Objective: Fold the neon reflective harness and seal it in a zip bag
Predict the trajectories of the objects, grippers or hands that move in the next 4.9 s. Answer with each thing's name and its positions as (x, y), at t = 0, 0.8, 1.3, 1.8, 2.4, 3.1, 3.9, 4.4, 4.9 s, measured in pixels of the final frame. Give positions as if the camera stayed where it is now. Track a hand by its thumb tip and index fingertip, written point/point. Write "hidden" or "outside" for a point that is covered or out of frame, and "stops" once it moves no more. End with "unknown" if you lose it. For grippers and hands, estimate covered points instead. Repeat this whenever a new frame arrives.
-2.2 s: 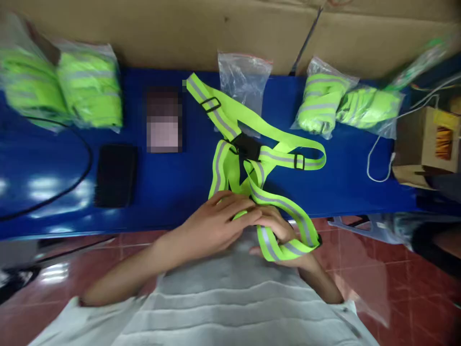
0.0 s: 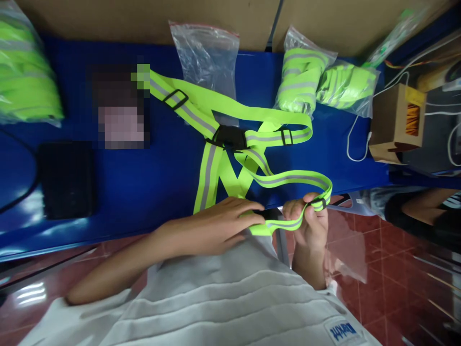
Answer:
neon reflective harness: (236, 154) (238, 163) (241, 166) (240, 169) (222, 153) (219, 145) (212, 140) (209, 151) (213, 160)
left hand: (247, 236)/(268, 226) (240, 216)/(242, 221) (221, 213)/(249, 205) (220, 193)/(232, 196) (200, 172)/(212, 171) (227, 188)/(238, 159) (223, 185)/(244, 163) (163, 156)/(167, 132) (197, 152)/(203, 128)
right hand: (308, 208)/(304, 201) (302, 197)/(302, 189) (304, 200)/(305, 189) (312, 199)/(323, 197) (277, 214)/(274, 198) (292, 207)/(279, 198) (278, 228)/(273, 221) (289, 177)/(281, 166) (213, 145)/(203, 124)

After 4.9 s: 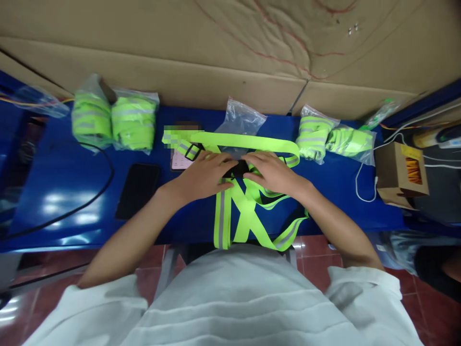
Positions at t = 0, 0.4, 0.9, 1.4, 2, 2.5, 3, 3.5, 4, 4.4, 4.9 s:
neon reflective harness: (241, 187) (240, 183) (244, 158) (239, 163) (234, 157) (236, 157) (218, 161) (235, 151) (254, 168) (261, 175) (280, 201)
left hand: (232, 180)/(239, 163) (232, 173)/(239, 152) unknown
right hand: (244, 176)/(239, 160) (238, 175)/(234, 154) (288, 81)/(250, 70) (275, 43)/(253, 55) (255, 73)/(249, 83) (254, 50)/(262, 93) (240, 33)/(229, 84) (245, 55)/(227, 72) (263, 116)/(267, 124) (278, 111)/(275, 105) (191, 120)/(192, 122)

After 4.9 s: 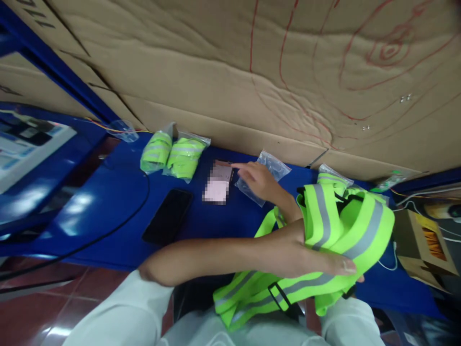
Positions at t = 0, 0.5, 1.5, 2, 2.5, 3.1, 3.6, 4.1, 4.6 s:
neon reflective harness: (324, 259) (310, 231) (303, 226) (285, 207) (287, 211) (292, 190) (280, 190) (309, 186) (295, 179)
left hand: (399, 288)/(361, 278) (352, 253)/(355, 240) (327, 238)/(323, 234) (313, 205)/(314, 201) (317, 209)/(313, 194) (308, 207)/(299, 217) (298, 210)/(299, 213) (315, 226)/(314, 218) (311, 211)/(307, 204)
right hand: (240, 166)/(234, 164) (303, 134)/(262, 148) (328, 181)/(326, 177) (316, 184)/(304, 154) (294, 186)/(292, 178) (312, 151)/(295, 168) (278, 195)/(275, 165) (320, 166)/(316, 167) (291, 191)/(294, 150)

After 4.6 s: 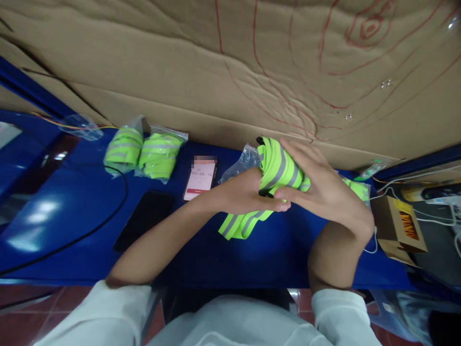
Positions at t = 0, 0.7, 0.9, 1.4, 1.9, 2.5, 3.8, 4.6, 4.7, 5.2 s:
neon reflective harness: (275, 175) (285, 195) (292, 190) (277, 175) (272, 203) (292, 202) (278, 174) (272, 163) (273, 163) (271, 159)
left hand: (292, 207)/(290, 200) (302, 220)/(308, 204) (307, 218)/(310, 212) (283, 195)/(281, 193) (292, 224)/(280, 210) (292, 237)/(290, 227) (282, 207)/(283, 194) (281, 195)/(275, 189) (282, 194)/(272, 192) (281, 164)/(266, 116)
right hand: (271, 188)/(273, 144) (284, 183)/(286, 161) (298, 172)/(300, 172) (289, 150)/(284, 145) (265, 199)/(273, 176) (292, 185)/(298, 180) (288, 146)/(275, 148) (261, 176)/(267, 145) (260, 175)/(266, 145) (278, 138)/(259, 143)

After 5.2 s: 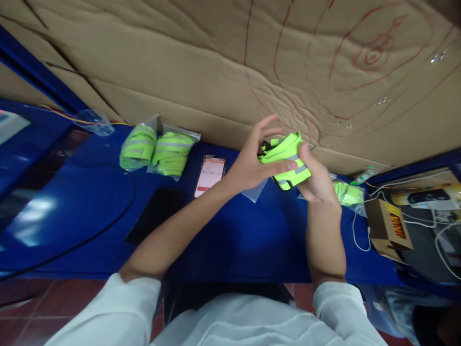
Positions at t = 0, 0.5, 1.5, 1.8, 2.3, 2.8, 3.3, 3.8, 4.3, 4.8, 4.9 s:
neon reflective harness: (286, 161) (271, 145) (316, 140) (315, 161) (312, 171) (308, 158) (300, 170) (295, 157) (300, 166) stops
clear zip bag: (254, 190) (254, 190) (267, 167) (270, 163) (263, 167) (254, 160) (244, 164) (245, 162) (253, 172) stops
left hand: (297, 165)/(283, 123) (282, 135)/(261, 120) (277, 171)/(280, 139) (287, 169)/(290, 137) (289, 190)/(309, 148) (293, 186)/(300, 138) (297, 179)/(305, 142) (288, 182)/(299, 130) (291, 181)/(311, 138) (293, 187)/(301, 131) (294, 187)/(296, 126)
right hand: (295, 142)/(273, 145) (282, 149)/(274, 137) (312, 143)/(318, 129) (312, 159)/(314, 148) (308, 171)/(309, 157) (301, 161)/(311, 140) (285, 191)/(297, 139) (287, 164)/(297, 142) (293, 173)/(298, 148) (291, 176)/(293, 151) (289, 175)/(295, 147)

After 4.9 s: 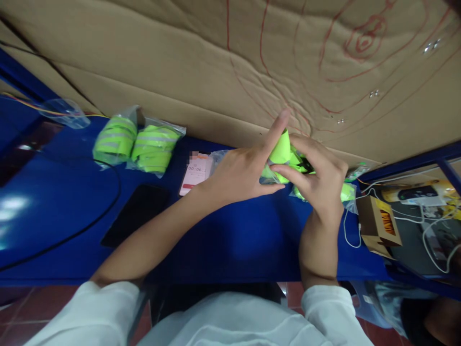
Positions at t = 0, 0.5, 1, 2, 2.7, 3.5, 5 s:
neon reflective harness: (282, 161) (281, 177) (268, 163) (255, 188) (292, 191) (264, 169) (271, 179)
clear zip bag: (239, 168) (252, 207) (242, 202) (254, 190) (294, 183) (271, 162) (275, 174)
left hand: (282, 184)/(281, 118) (286, 195)/(284, 117) (283, 180)/(282, 124) unknown
right hand: (274, 171)/(280, 140) (282, 186)/(284, 155) (283, 168)/(278, 139) (265, 187)/(263, 183) (306, 167)/(312, 152) (303, 162)/(305, 157) (306, 162)/(307, 167)

